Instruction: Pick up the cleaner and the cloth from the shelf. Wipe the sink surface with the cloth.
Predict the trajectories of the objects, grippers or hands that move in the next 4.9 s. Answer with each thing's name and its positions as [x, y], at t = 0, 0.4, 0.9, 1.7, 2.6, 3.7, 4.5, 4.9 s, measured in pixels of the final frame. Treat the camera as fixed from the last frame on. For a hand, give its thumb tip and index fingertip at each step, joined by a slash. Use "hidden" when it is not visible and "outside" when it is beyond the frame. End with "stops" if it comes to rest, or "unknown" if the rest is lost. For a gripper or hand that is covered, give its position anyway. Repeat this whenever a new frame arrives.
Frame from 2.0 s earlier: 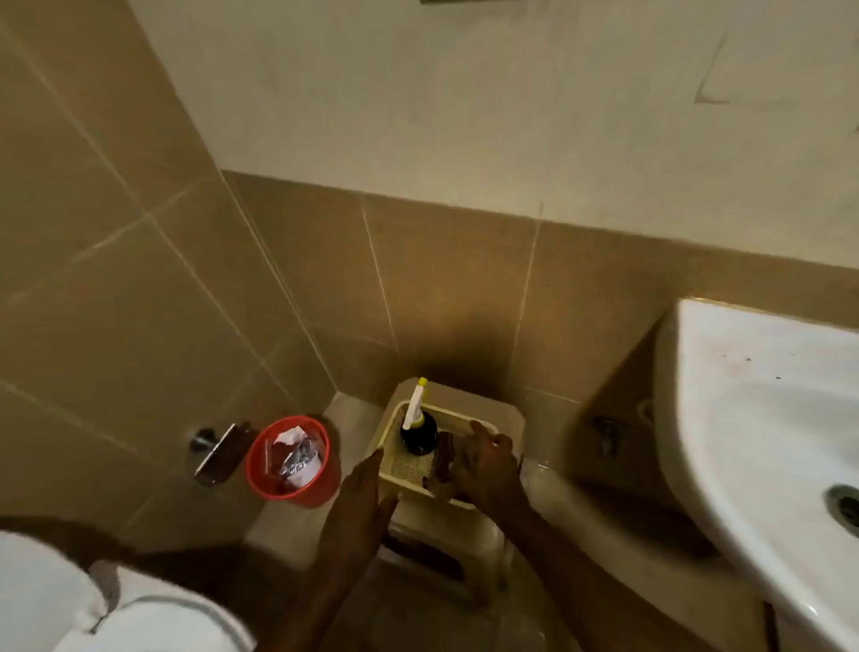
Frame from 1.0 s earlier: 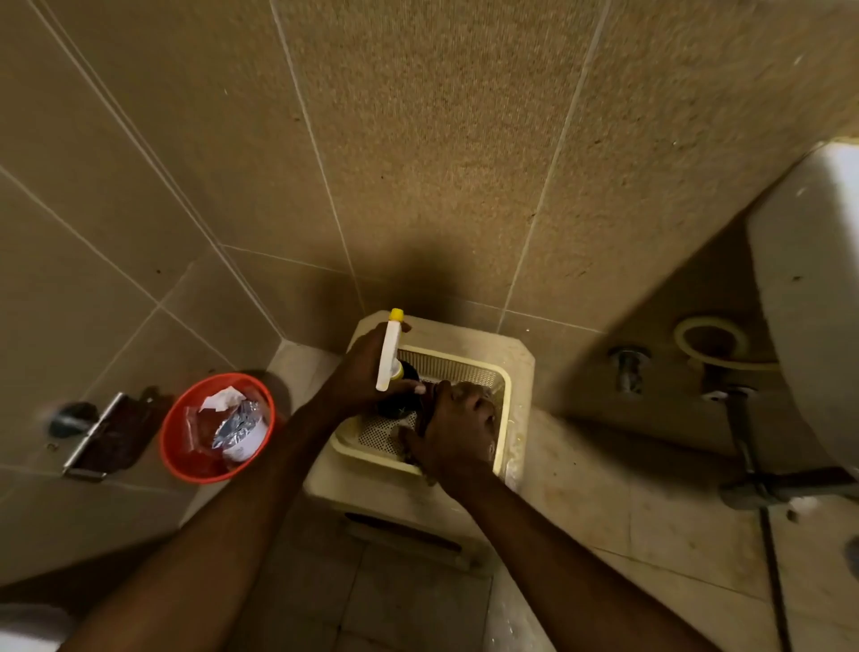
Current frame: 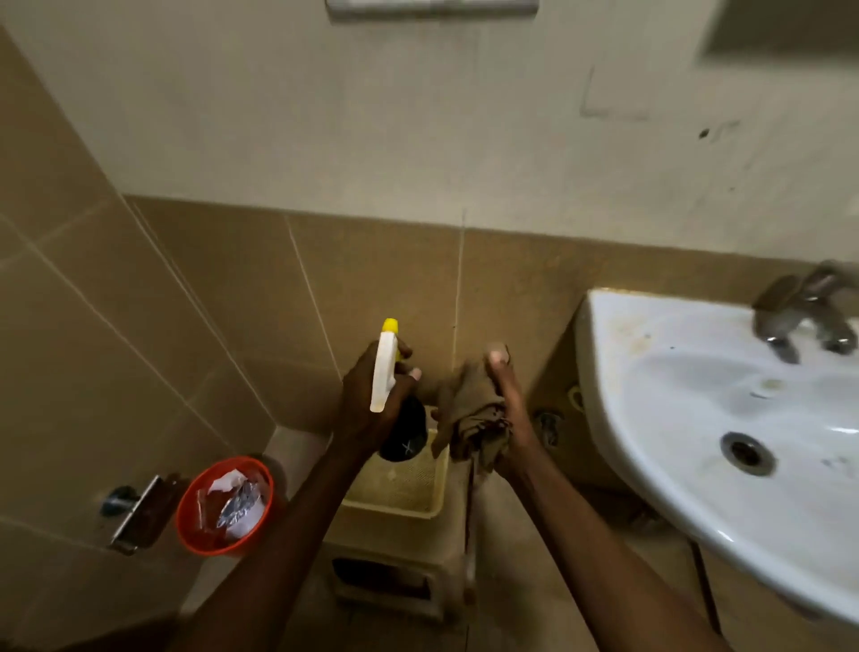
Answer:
black spray bottle with white and yellow nozzle: [399, 414] [797, 475] outside outside outside outside outside outside
crumpled brown cloth: [472, 414] outside outside outside outside outside outside outside
left hand: [418, 369]/[409, 355] [806, 379]/[767, 356] outside outside outside outside outside outside
right hand: [477, 357]/[464, 374] outside outside outside outside [854, 354]/[826, 338] outside outside

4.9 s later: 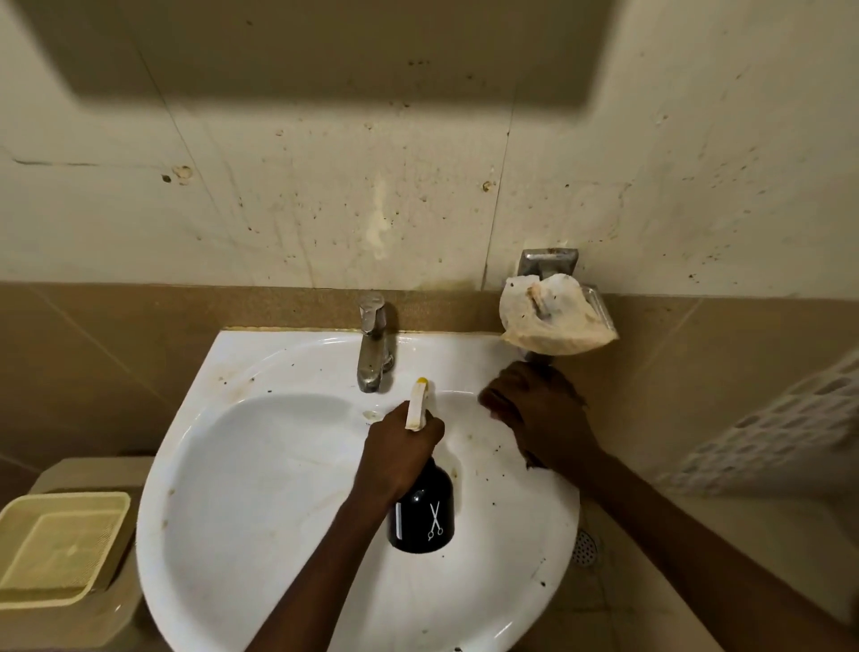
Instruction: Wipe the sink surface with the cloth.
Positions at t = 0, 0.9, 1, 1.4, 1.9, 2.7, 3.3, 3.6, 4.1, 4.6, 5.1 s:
black spray bottle with white and yellow nozzle: [421, 485] [421, 494] [434, 475] [437, 461] [427, 480] [443, 490] [444, 508] [438, 502] [433, 504] [411, 513] [426, 506]
crumpled brown cloth: [537, 414] [534, 410] [546, 430] [525, 394] [547, 423] [544, 433] [550, 443] [541, 429] [542, 437] [541, 449] [535, 424]
left hand: [440, 423]/[432, 433] [456, 435]/[443, 449] [459, 418]/[455, 434] [467, 405]/[459, 416] [464, 423]/[457, 430] [488, 439]/[479, 444] [488, 454]/[484, 462] [485, 447]/[479, 455] [483, 451]/[474, 454] [469, 460]/[458, 467] [490, 458]/[476, 462]
right hand: [488, 405]/[498, 398] [487, 408]/[499, 397] [498, 421]/[509, 413] [479, 371]/[489, 364] [500, 408]/[512, 406] [503, 431]/[516, 415] [508, 429]/[522, 418] [497, 423]/[510, 398] [503, 436]/[522, 402] [497, 441]/[508, 427] [492, 425]/[508, 407]

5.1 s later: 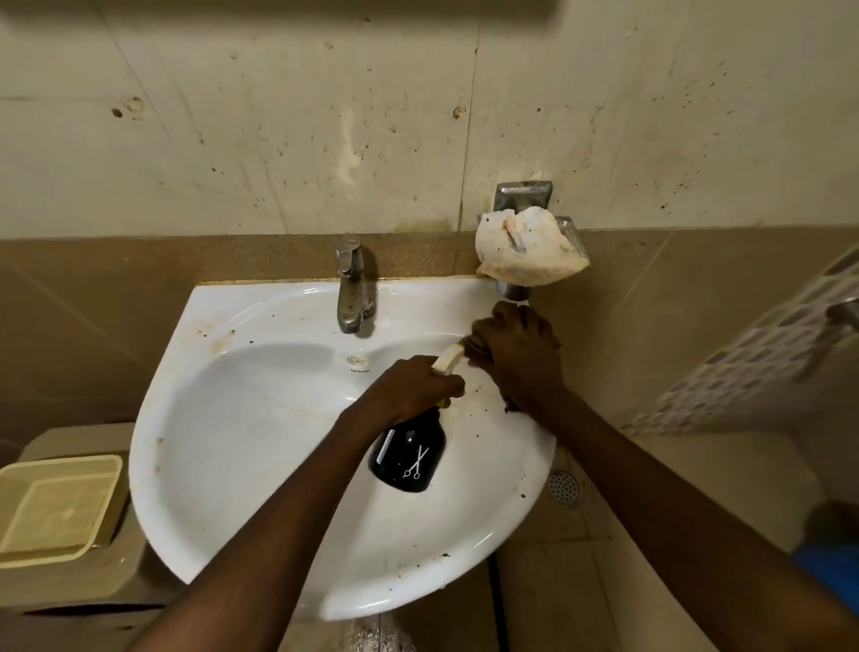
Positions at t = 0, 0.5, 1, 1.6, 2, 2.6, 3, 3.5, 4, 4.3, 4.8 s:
black spray bottle with white and yellow nozzle: [411, 434] [402, 455] [395, 461] [374, 464] [359, 472] [342, 468] [365, 460] [348, 471] [360, 473] [354, 478] [349, 493]
crumpled brown cloth: [514, 359] [526, 375] [521, 379] [527, 372] [524, 380] [502, 342] [508, 360] [457, 336] [503, 345] [533, 423] [528, 410]
left hand: [470, 386]/[458, 392] [467, 410]/[455, 414] [464, 424]/[451, 424] [437, 426]/[425, 429] [421, 432]/[412, 434] [404, 425]/[397, 430] [418, 408]/[402, 415] [401, 421]/[388, 428] [419, 431]/[408, 435] [414, 434]/[401, 438] [421, 465]/[403, 459]
right hand: [473, 363]/[488, 345] [489, 357]/[503, 345] [491, 378]/[495, 367] [495, 352]/[508, 338] [489, 385]/[495, 379] [471, 370]/[465, 360] [477, 367]/[470, 357] [424, 360]/[434, 366] [472, 370]/[472, 372] [481, 420]/[484, 406] [491, 402]/[494, 391]

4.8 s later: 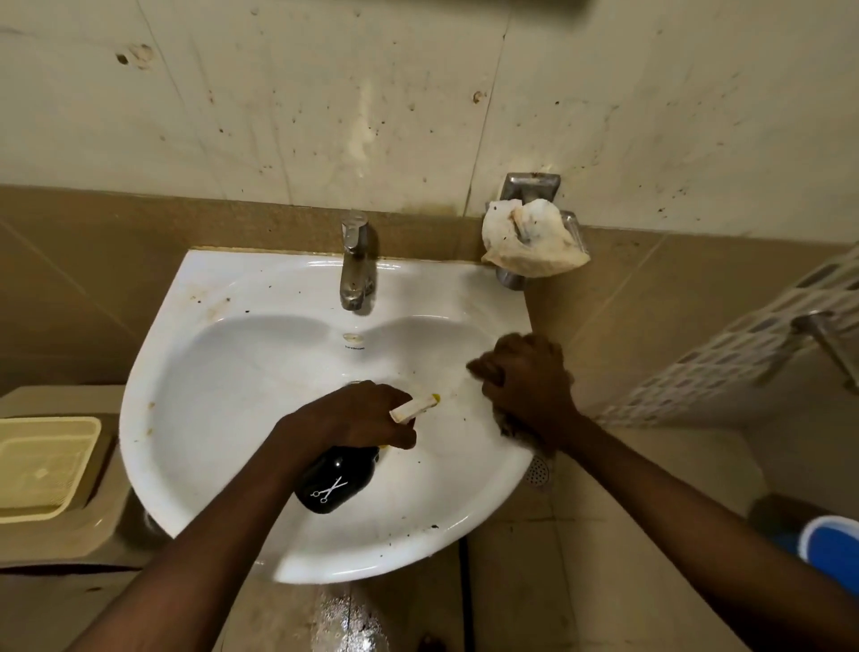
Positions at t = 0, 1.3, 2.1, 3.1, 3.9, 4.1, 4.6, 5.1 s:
black spray bottle with white and yellow nozzle: [345, 465] [329, 503] [295, 531] [186, 619] [153, 644] outside [100, 624] [41, 646]
crumpled brown cloth: [518, 397] [509, 374] [519, 439] [445, 538] [408, 569] [428, 561] [345, 606] [267, 609]
left hand: [416, 442]/[399, 435] [413, 483]/[399, 489] [389, 505]/[376, 505] [294, 618]/[290, 593] [268, 639]/[272, 612] outside/[255, 622] [223, 602]/[202, 608] [157, 621]/[171, 605]
right hand: [483, 387]/[486, 376] [483, 381]/[501, 375] [491, 398]/[511, 397] [421, 486]/[444, 496] [398, 517]/[414, 537] [409, 508]/[427, 520] [328, 575]/[353, 560] [253, 550]/[278, 546]

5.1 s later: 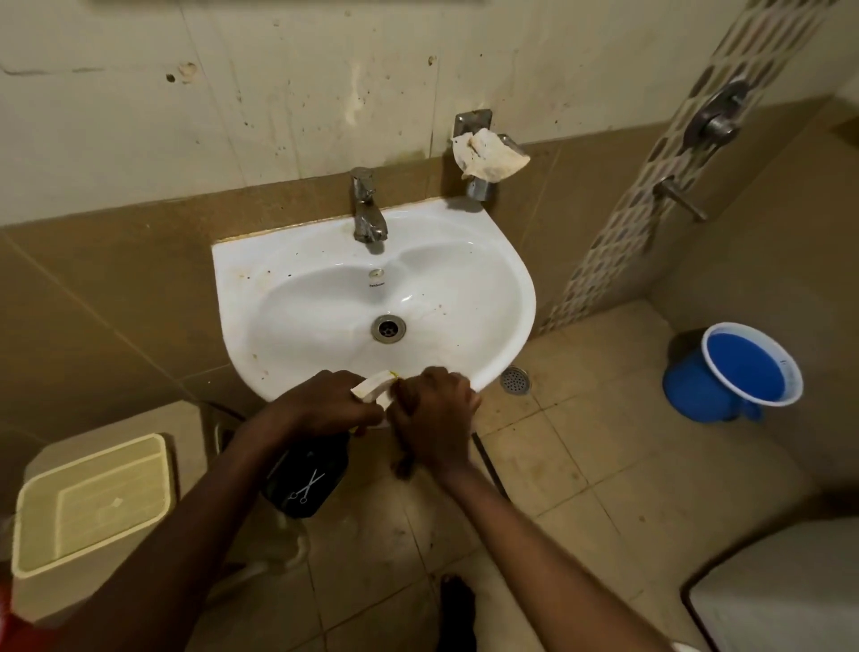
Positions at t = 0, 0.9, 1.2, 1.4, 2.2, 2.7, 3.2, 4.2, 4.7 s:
black spray bottle with white and yellow nozzle: [313, 461] [245, 480] [227, 471] [194, 481] [157, 447] [128, 387] [128, 363] [143, 279] [215, 259]
crumpled brown cloth: [419, 430] [419, 422] [443, 415] [396, 430] [324, 419] [321, 420] [267, 400] [253, 292] [263, 310]
left hand: [382, 415]/[373, 423] [322, 427]/[316, 427] [304, 422]/[300, 426] [267, 425]/[263, 432] [233, 387]/[228, 392] [204, 344]/[183, 364] [203, 322]/[191, 331] [214, 245]/[204, 252] [273, 238]/[264, 239]
right hand: [394, 399]/[407, 395] [379, 419]/[385, 387] [413, 419]/[403, 401] [350, 427]/[335, 413] [284, 428]/[283, 384] [274, 408]/[276, 396] [231, 376]/[242, 361] [233, 268]/[257, 249] [255, 268]/[261, 267]

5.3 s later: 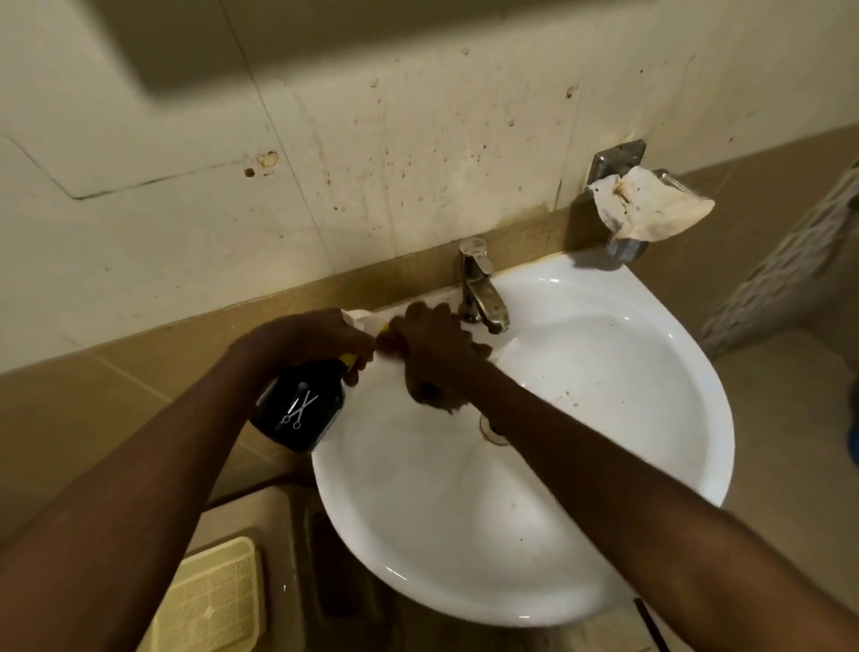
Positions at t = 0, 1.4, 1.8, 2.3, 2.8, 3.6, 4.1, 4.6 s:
black spray bottle with white and yellow nozzle: [305, 397] outside outside outside [526, 606] [502, 481] [454, 471] [448, 490]
crumpled brown cloth: [434, 374] [458, 501] [596, 505] [550, 506] [662, 454] [607, 309] [625, 382] [613, 374]
left hand: [376, 355]/[364, 364] [465, 587]/[449, 596] [511, 577]/[497, 599] [568, 609]/[547, 621] [595, 569]/[584, 563] [569, 427]/[530, 414] [516, 460]/[506, 437] [513, 493]/[505, 477]
right hand: [388, 341]/[397, 327] [410, 511]/[407, 507] [556, 553]/[524, 538] [505, 540]/[470, 535] [641, 487]/[611, 475] [565, 343]/[556, 345] [555, 409]/[561, 401] [546, 403]/[552, 391]

